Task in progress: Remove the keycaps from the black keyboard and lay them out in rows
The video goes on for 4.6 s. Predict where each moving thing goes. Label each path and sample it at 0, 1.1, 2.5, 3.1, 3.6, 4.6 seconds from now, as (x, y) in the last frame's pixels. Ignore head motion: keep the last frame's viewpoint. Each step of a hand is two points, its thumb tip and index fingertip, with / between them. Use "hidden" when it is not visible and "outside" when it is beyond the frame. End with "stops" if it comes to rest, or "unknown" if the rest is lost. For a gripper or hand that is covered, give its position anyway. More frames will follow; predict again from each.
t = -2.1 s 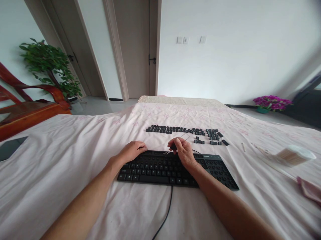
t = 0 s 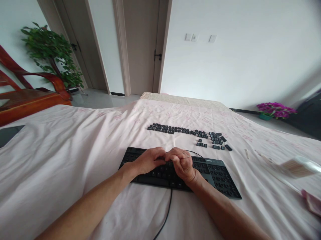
wire keycap puller: (170, 160) (167, 154) (181, 132) (181, 127) (172, 144) (179, 159)
black keycap: hidden (162, 154) (177, 132) stops
left hand: (168, 162)/(167, 162) (159, 155)/(163, 142) (159, 157)/(166, 158) stops
right hand: (171, 155)/(166, 162) (165, 151)/(161, 151) (179, 131)/(178, 132) (181, 121)/(177, 127) (169, 142)/(167, 140) (183, 150)/(176, 160)

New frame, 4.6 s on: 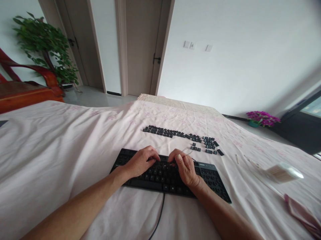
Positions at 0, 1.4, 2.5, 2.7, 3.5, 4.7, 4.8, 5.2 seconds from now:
wire keycap puller: (173, 162) (167, 165) (174, 165) (172, 165) (164, 156) (181, 136) stops
black keycap: hidden hidden hidden hidden (160, 155) (176, 139) stops
left hand: (154, 160)/(160, 161) (155, 162)/(161, 164) (170, 169)/(169, 171) (168, 167)/(166, 166) (162, 153)/(161, 147) stops
right hand: (177, 154)/(170, 163) (166, 161)/(163, 167) (174, 164)/(168, 169) (173, 161)/(167, 165) (164, 156)/(162, 154) (179, 138)/(178, 138) (179, 137)/(178, 137) (177, 136)/(177, 136)

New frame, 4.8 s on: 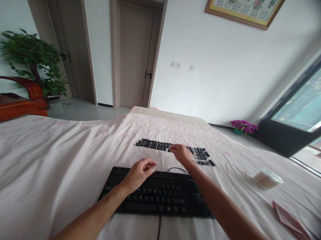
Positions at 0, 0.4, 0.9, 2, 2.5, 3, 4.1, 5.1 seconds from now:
wire keycap puller: (174, 148) (172, 148) (172, 158) (166, 182) (168, 184) (169, 182) (172, 166) (176, 148)
black keycap: hidden hidden hidden hidden hidden hidden (167, 167) (174, 150)
left hand: (154, 169)/(157, 165) (154, 169)/(156, 164) (154, 171)/(157, 167) (162, 185)/(162, 186) (166, 187)/(163, 187) (164, 182)/(167, 178) (158, 176)/(161, 161) (158, 177)/(165, 174)
right hand: (172, 150)/(171, 150) (170, 149)/(170, 149) (172, 147)/(167, 156) (164, 177)/(161, 185) (169, 182)/(164, 190) (172, 181)/(166, 182) (170, 166)/(169, 166) (174, 149)/(173, 149)

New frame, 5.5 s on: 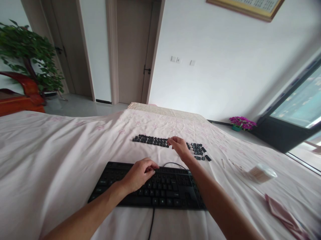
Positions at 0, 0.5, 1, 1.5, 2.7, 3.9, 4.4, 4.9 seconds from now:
wire keycap puller: (173, 143) (169, 167) (165, 175) (166, 176) (164, 167) (176, 144) (177, 141) (169, 169)
black keycap: hidden hidden hidden hidden (160, 166) (172, 146) stops
left hand: (153, 172)/(159, 170) (153, 172)/(159, 171) (153, 174)/(159, 175) (162, 181)/(161, 181) (161, 170)/(160, 156) (158, 170)/(163, 166) (159, 171)/(163, 168) (159, 174)/(165, 172)
right hand: (170, 139)/(169, 144) (171, 155)/(163, 164) (166, 170)/(160, 180) (168, 172)/(162, 180) (166, 165)/(160, 163) (174, 145)/(174, 146) (176, 137)/(173, 144) (171, 168)/(169, 169)

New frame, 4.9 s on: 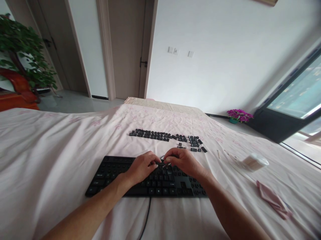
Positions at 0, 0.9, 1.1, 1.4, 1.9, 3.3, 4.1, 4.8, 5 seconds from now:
wire keycap puller: (165, 161) (165, 170) (166, 171) (167, 168) (166, 159) (176, 141) (175, 171) (173, 173) (171, 175)
black keycap: hidden hidden hidden hidden (160, 159) (171, 140) stops
left hand: (155, 165)/(161, 164) (165, 173)/(162, 172) (167, 169)/(165, 172) (165, 166)/(167, 167) (162, 162)/(161, 150) (160, 163)/(164, 157) (160, 166)/(166, 166) (171, 175)/(168, 175) (169, 174)/(167, 176)
right hand: (166, 159)/(164, 160) (164, 167)/(164, 174) (167, 167)/(166, 174) (169, 166)/(164, 170) (163, 160)/(163, 159) (175, 132)/(170, 139) (177, 164)/(169, 172) (174, 171)/(166, 174) (172, 174)/(165, 180)

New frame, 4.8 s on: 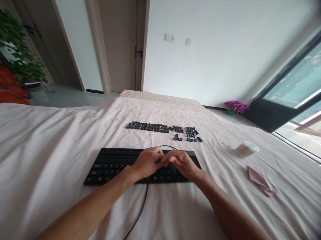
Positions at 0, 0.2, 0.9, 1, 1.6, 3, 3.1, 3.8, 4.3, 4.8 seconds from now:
wire keycap puller: (168, 161) (167, 163) (170, 162) (169, 162) (167, 162) (176, 128) (176, 128) (176, 128) (182, 129) (180, 132)
black keycap: hidden hidden hidden hidden (165, 164) (172, 131) stops
left hand: (167, 163)/(164, 163) (165, 162)/(163, 164) (171, 164)/(167, 167) (171, 164)/(167, 167) (167, 159)/(166, 160) (161, 150)/(163, 145) (161, 150)/(163, 145) (160, 150)/(164, 147) stops
right hand: (169, 158)/(162, 162) (167, 162)/(161, 167) (172, 160)/(167, 167) (173, 160)/(168, 168) (173, 159)/(163, 160) (176, 129)/(175, 130) (175, 129)/(175, 130) (175, 129)/(174, 130) (180, 131)/(179, 130) (178, 134)/(177, 134)

